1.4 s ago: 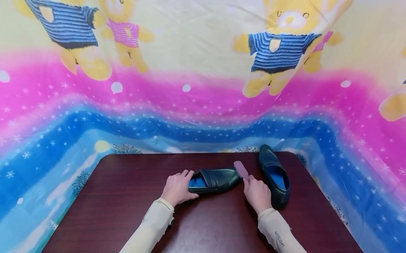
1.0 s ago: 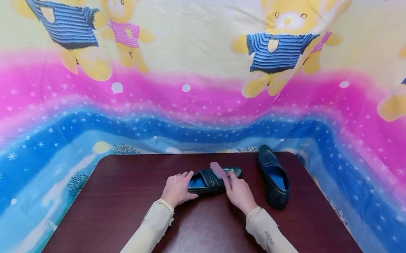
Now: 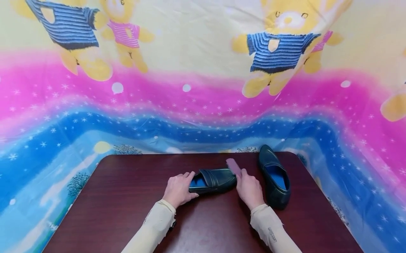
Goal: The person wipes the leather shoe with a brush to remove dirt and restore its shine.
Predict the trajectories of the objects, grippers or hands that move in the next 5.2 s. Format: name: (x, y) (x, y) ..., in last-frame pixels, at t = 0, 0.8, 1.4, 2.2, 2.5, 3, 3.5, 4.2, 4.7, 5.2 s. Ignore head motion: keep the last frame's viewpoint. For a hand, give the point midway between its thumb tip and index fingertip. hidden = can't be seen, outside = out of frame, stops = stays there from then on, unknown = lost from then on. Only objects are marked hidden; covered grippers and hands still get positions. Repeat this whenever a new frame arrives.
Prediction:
pink shoe brush: (236, 170) (230, 172) (231, 171) (241, 170) (226, 172) (225, 171) (240, 169) (238, 164) (236, 162) (229, 169)
left hand: (198, 185) (199, 185) (199, 184) (199, 184) (199, 184) (199, 184) (199, 184) (201, 178) (204, 180) (201, 193)
right hand: (239, 176) (234, 179) (236, 177) (245, 176) (233, 177) (230, 174) (244, 173) (244, 170) (241, 169) (236, 175)

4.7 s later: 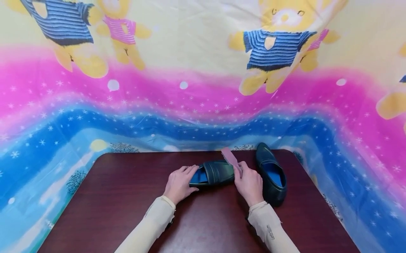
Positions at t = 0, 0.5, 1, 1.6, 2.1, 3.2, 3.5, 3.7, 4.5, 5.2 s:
dark green leather loafer: (209, 174) (208, 186) (207, 188) (208, 188) (208, 188) (210, 177) stops
pink shoe brush: (232, 160) (225, 167) (225, 163) (226, 163) (224, 163) (196, 182) (194, 182) (197, 180) (207, 174) (200, 178)
left hand: (201, 178) (198, 190) (191, 190) (190, 187) (191, 190) (187, 175) stops
right hand: (237, 167) (233, 173) (232, 172) (233, 172) (231, 172) (205, 192) (202, 195) (206, 193) (213, 186) (208, 189)

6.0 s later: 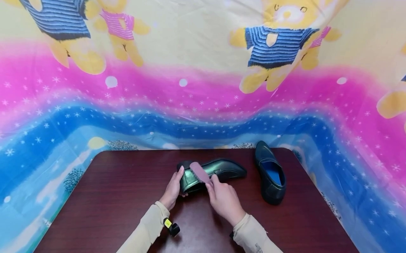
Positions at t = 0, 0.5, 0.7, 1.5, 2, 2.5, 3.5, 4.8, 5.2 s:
pink shoe brush: (202, 175) (199, 177) (209, 173) (200, 177) (197, 179) (213, 172) (212, 173) (208, 173) (216, 170)
right hand: (211, 186) (208, 188) (216, 183) (209, 189) (206, 190) (219, 182) (219, 183) (217, 185) (224, 180)

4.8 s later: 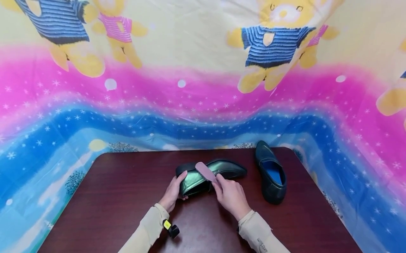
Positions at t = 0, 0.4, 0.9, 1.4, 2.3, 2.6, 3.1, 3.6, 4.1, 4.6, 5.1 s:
pink shoe brush: (208, 174) (216, 170) (227, 166) (210, 172) (207, 173) (211, 173) (226, 167) (226, 163) (230, 164) (237, 163) (221, 163)
right hand: (216, 185) (223, 180) (231, 175) (219, 182) (217, 182) (219, 181) (232, 174) (232, 173) (235, 175) (240, 174) (227, 173)

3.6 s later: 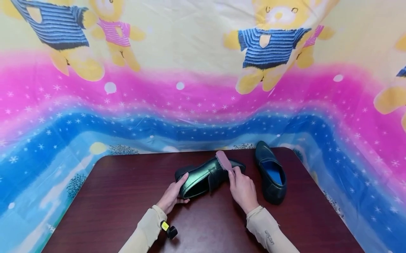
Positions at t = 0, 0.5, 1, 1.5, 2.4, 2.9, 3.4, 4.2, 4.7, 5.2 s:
pink shoe brush: (226, 164) (229, 165) (236, 164) (221, 163) (222, 163) (228, 163) (237, 163) (224, 164) (236, 164) (229, 162)
right hand: (232, 174) (235, 176) (240, 174) (227, 173) (230, 174) (233, 173) (241, 173) (231, 174) (241, 172) (234, 172)

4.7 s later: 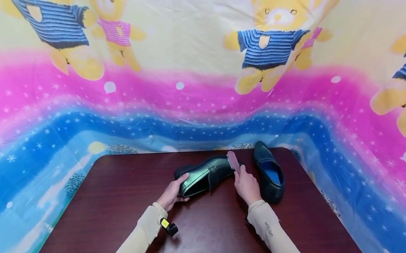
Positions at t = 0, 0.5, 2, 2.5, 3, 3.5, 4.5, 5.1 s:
pink shoe brush: (235, 164) (228, 162) (239, 163) (238, 161) (232, 163) (243, 165) stops

